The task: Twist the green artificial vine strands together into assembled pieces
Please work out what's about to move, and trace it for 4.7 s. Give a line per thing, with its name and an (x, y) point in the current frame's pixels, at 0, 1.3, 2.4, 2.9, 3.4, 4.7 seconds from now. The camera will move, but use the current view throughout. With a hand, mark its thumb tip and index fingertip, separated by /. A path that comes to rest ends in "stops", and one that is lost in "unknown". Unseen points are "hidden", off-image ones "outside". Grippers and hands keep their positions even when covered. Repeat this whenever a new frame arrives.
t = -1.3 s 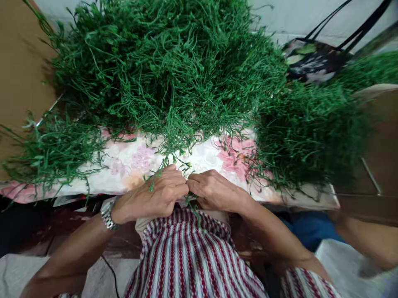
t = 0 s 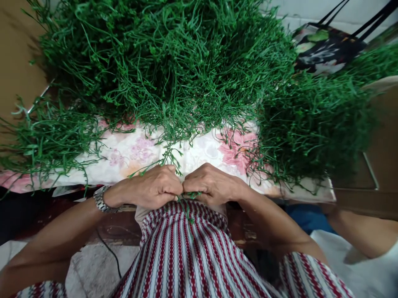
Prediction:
green artificial vine sprig: (187, 199) (184, 189) (187, 179) (190, 183) (176, 187) (176, 163)
left hand: (174, 190)/(163, 198) (172, 184)/(169, 190) (181, 176)/(178, 185) (175, 176)/(178, 187) (164, 178)/(173, 183) (170, 158)/(172, 159)
right hand: (195, 190)/(197, 197) (192, 187)/(189, 189) (195, 178)/(192, 181) (193, 182)/(193, 188) (321, 143)/(314, 145) (265, 151)/(259, 142)

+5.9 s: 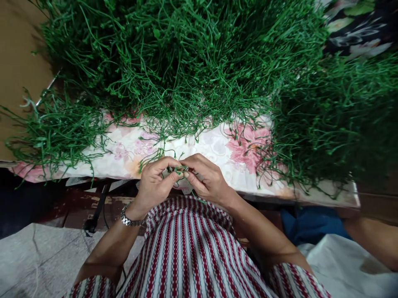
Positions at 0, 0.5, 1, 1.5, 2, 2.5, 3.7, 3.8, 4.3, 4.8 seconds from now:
green artificial vine sprig: (177, 171) (183, 176) (184, 177) (186, 198) (182, 205) (169, 202) (182, 186) (175, 181) (181, 166) (178, 164)
left hand: (181, 171)/(182, 171) (178, 175)/(180, 175) (177, 176)/(175, 186) (175, 185)/(175, 198) (178, 189)/(175, 204) (176, 187)/(170, 199) (188, 179)/(180, 187) (189, 180)/(182, 187) (182, 160)/(178, 164) (187, 156)/(185, 159)
right hand: (186, 174)/(179, 166) (186, 175)/(186, 175) (188, 176)/(188, 179) (189, 188)/(190, 195) (187, 196)/(190, 202) (192, 202)/(198, 208) (186, 186)/(195, 191) (187, 187)/(198, 192) (209, 163)/(205, 170) (182, 171)/(182, 163)

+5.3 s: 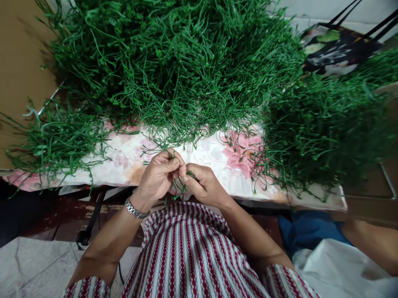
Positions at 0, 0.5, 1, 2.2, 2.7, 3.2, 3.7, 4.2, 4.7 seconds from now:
green artificial vine sprig: (178, 176) (166, 166) (174, 167) (201, 183) (201, 188) (186, 163) (179, 173) (177, 175) (181, 175)
left hand: (184, 161)/(180, 165) (168, 146)/(167, 153) (188, 148)/(187, 153) (185, 175)/(188, 175) (191, 184)/(189, 182) (178, 169)/(174, 172) (179, 163)/(176, 167) (179, 173)/(180, 178) (181, 173)/(186, 174)
right hand: (182, 176)/(181, 181) (212, 161)/(208, 167) (189, 169)/(188, 162) (203, 160)/(198, 158) (198, 161)/(193, 156) (215, 179)/(208, 177) (195, 176)/(188, 172) (199, 169)/(190, 165) (194, 174)/(189, 172)

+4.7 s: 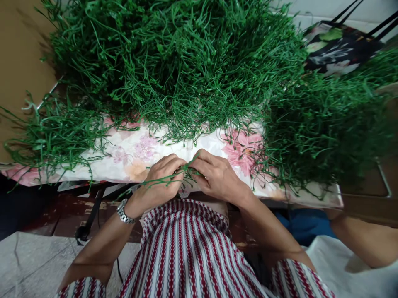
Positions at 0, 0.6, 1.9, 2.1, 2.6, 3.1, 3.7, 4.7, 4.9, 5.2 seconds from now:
green artificial vine sprig: (182, 171) (176, 198) (157, 229) (161, 197) (173, 177) (175, 181) (174, 168) (179, 192) (173, 169) (178, 166)
small bunch of green vine pieces: hidden hidden (201, 219) (208, 177) (192, 174) (194, 178) (199, 176) (197, 198) (207, 172) (197, 169)
left hand: (181, 169)/(187, 170) (178, 181)/(177, 194) (171, 208)/(165, 228) (176, 190)/(172, 200) (183, 174)/(183, 176) (185, 172)/(181, 179) (183, 171)/(184, 174) (178, 195)/(171, 200) (180, 180)/(172, 186) (182, 170)/(178, 178)
right hand: (194, 170)/(189, 169) (199, 184)/(192, 189) (195, 217)/(205, 227) (195, 185)/(194, 191) (178, 184)/(186, 180) (181, 185)/(189, 185) (185, 180)/(192, 182) (188, 201)/(192, 203) (196, 178)/(197, 180) (188, 169)/(188, 171)

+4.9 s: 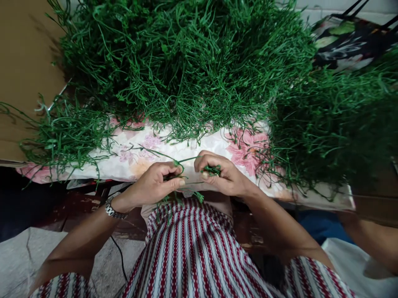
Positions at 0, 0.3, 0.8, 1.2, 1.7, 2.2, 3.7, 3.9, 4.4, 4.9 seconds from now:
green artificial vine sprig: (177, 168) (183, 165) (180, 172) (180, 173) (186, 165) (181, 160) (204, 157) (200, 156) (200, 164) (200, 165)
small bunch of green vine pieces: (212, 171) (202, 167) (196, 175) (191, 171) (194, 163) (226, 150) (243, 146) (221, 157) (213, 165) (219, 172)
left hand: (185, 179)/(177, 184) (186, 169)/(183, 177) (191, 166)/(183, 170) (186, 153)/(177, 158) (190, 140)/(182, 145) (186, 141)/(177, 148) (206, 146)/(195, 150) (205, 151)/(197, 152) (202, 145)/(197, 151) (209, 147)/(206, 152)
right hand: (200, 177)/(202, 179) (192, 168)/(192, 170) (184, 180)/(184, 181) (188, 171)/(185, 177) (190, 160)/(194, 169) (218, 148)/(206, 148) (229, 142)/(221, 147) (203, 162)/(201, 149) (201, 165)/(205, 174) (206, 171)/(218, 181)

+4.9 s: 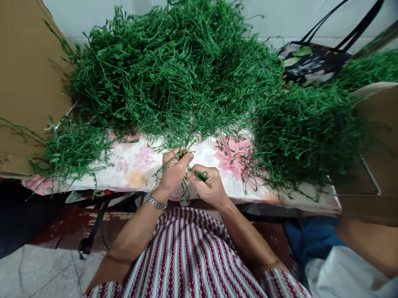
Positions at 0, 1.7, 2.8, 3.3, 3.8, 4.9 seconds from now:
green artificial vine sprig: (184, 170) (177, 163) (177, 170) (177, 166) (175, 172) (186, 173)
small bunch of green vine pieces: (201, 175) hidden (198, 176) (203, 184) hidden hidden
left hand: (192, 154)/(189, 158) (182, 148)/(179, 154) (159, 206)/(168, 212) (175, 166)/(174, 163) (172, 174)/(170, 168) (180, 173)/(185, 169)

